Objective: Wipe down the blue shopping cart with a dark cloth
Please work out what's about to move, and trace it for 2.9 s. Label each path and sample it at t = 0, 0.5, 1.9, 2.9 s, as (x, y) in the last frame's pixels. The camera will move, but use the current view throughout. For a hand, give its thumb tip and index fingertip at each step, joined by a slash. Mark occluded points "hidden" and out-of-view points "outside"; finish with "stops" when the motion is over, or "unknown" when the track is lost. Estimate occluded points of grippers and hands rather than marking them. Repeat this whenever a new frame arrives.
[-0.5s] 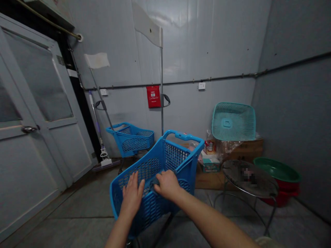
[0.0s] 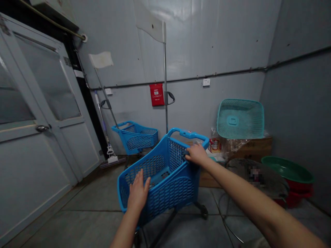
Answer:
dark cloth: (186, 153) (172, 169) (192, 170) (169, 156)
left hand: (148, 178)/(142, 171) (147, 174)/(142, 166) (147, 164)/(141, 155) (161, 163)/(153, 149)
right hand: (186, 156)/(188, 154) (172, 171)/(175, 167) (196, 170)/(191, 165) (176, 162)/(171, 154)

